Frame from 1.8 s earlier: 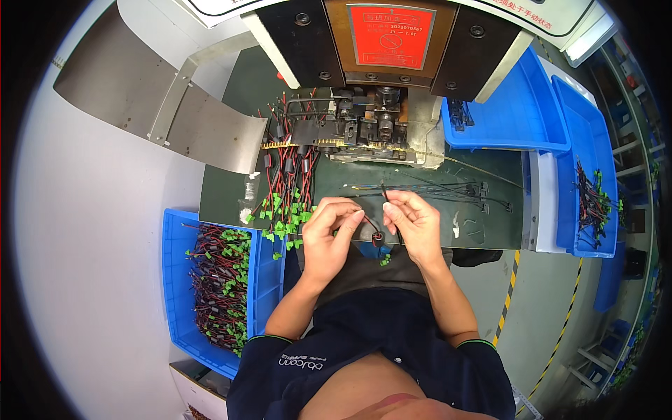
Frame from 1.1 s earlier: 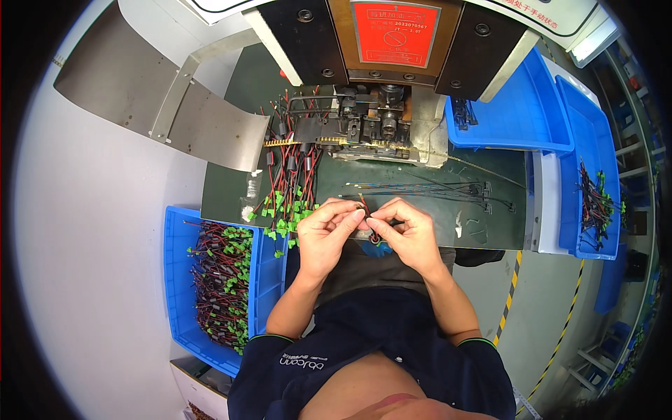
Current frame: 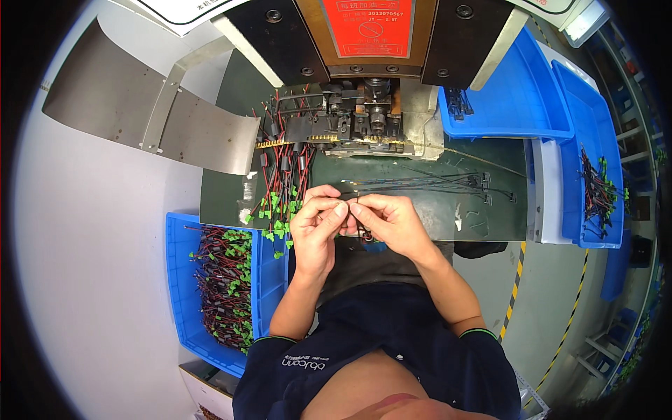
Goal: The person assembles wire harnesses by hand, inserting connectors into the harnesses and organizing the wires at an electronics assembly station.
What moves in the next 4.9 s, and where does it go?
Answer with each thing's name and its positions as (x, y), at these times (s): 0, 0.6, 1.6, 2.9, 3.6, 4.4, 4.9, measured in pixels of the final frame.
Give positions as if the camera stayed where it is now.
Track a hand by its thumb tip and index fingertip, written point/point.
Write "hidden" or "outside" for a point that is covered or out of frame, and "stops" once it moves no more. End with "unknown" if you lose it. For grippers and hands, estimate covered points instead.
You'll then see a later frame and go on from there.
red-black wire harness with ferrite and green connector: (365, 234) (363, 233) (367, 228) (380, 225) (376, 208) stops
left hand: (342, 209)/(342, 205) (351, 216)/(354, 210) (357, 215)/(360, 203) (289, 193)/(281, 202) (256, 172)/(253, 166) (233, 168)/(230, 158) (230, 169)/(227, 160)
right hand: (355, 205)/(347, 212) (363, 219)/(356, 232) (368, 216)/(363, 226) (384, 179)/(374, 189) (386, 150)/(375, 157) stops

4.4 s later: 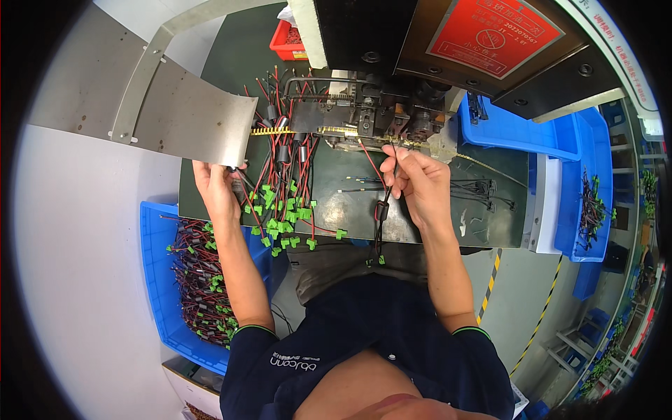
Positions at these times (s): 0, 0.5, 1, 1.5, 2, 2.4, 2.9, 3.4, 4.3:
red-black wire harness with ferrite and green connector: (381, 211) (380, 211) (380, 209) (443, 230) (601, 212) hidden hidden hidden hidden
red-black wire harness with ferrite and green connector: (239, 181) (234, 180) (234, 184) (220, 184) (209, 182) (203, 201) (172, 282) (393, 223) (373, 228)
thin black lead wire: hidden hidden hidden hidden hidden hidden (498, 192) (416, 219) (367, 196)
left hand: (218, 153)/(214, 141) (214, 154)/(211, 143) (215, 155)/(175, 155) (191, 162)/(179, 152) (174, 159)/(176, 138) (157, 188)/(147, 163) (131, 294)/(120, 279) (362, 197)/(358, 194) (346, 200)/(353, 192)
right hand: (402, 149)/(385, 159) (401, 149)/(384, 157) (399, 148)/(382, 153) (464, 231)/(448, 238) (608, 210)/(609, 204) (450, 199)/(451, 193) (506, 181)/(508, 175) (420, 231)/(420, 226) (377, 219)/(378, 215)

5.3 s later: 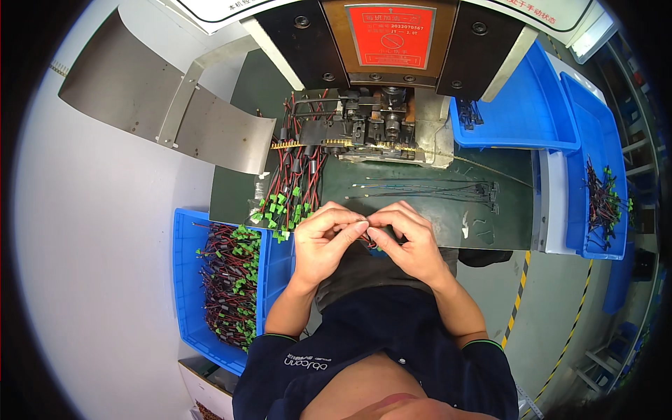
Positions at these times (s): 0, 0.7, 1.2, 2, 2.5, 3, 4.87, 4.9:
red-black wire harness with ferrite and green connector: (368, 240) (365, 237) (364, 238) (371, 243) (373, 244) (377, 245) (391, 212) (392, 212)
left hand: (362, 226)/(362, 219) (362, 220)/(357, 220) (360, 218)/(359, 219) (358, 214)/(358, 213) (361, 219)/(365, 214) (361, 219)/(367, 211) (310, 173)/(311, 154) (311, 177)/(311, 157)
right hand: (373, 227)/(374, 222) (371, 222)/(369, 220) (370, 217)/(371, 216) (363, 226)/(360, 228) (367, 224)/(364, 233) (369, 224)/(364, 234) (393, 155)/(383, 162) (394, 155)/(383, 161)

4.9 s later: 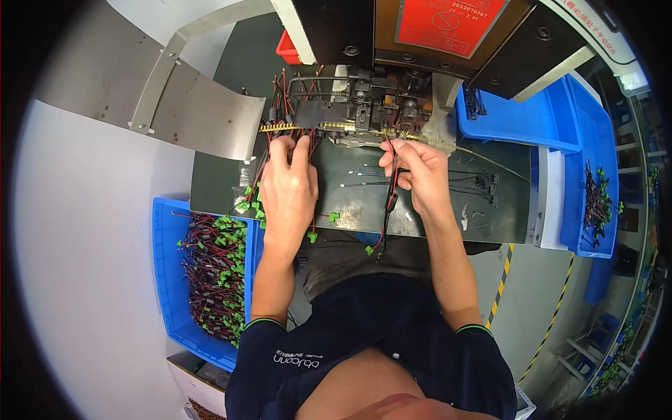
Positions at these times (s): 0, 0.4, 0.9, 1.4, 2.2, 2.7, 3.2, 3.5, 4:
red-black wire harness with ferrite and green connector: (391, 202) (390, 200) (528, 245) hidden hidden hidden hidden hidden hidden
red-black wire harness with ferrite and green connector: hidden (294, 207) (325, 235) (341, 228) (357, 224) (381, 227) (383, 226) (378, 231) (386, 230)
thin black lead wire: hidden hidden hidden hidden (405, 170) (413, 207) (402, 211) (397, 209) (395, 209)
left hand: (302, 162)/(304, 141) (302, 205)/(293, 198) (321, 226)/(323, 214) (326, 220)/(329, 208) (338, 200)/(336, 194) (359, 210)/(357, 206) (355, 210)/(349, 187) (325, 190)/(358, 193) (360, 205)/(366, 195)
right hand: (395, 141)/(382, 147) (395, 141)/(383, 145) (578, 210)/(563, 211) (592, 194)/(598, 178) (428, 173)/(426, 167) (390, 222)/(394, 212) (377, 210)/(377, 205) (372, 213)/(374, 210) (372, 211)/(373, 209)

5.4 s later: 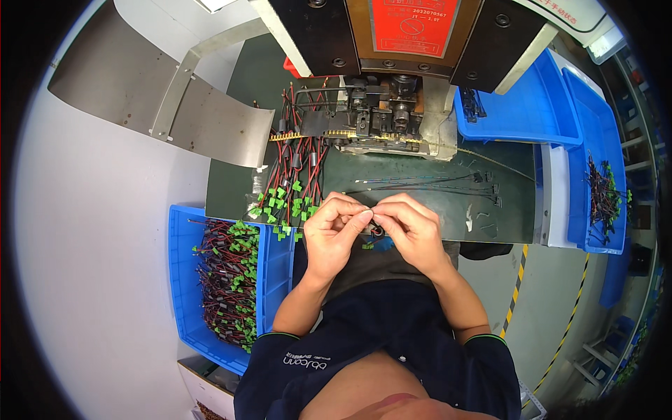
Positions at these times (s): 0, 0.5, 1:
right hand: (378, 217)/(379, 210) (370, 209)/(366, 204) (363, 215)/(358, 208)

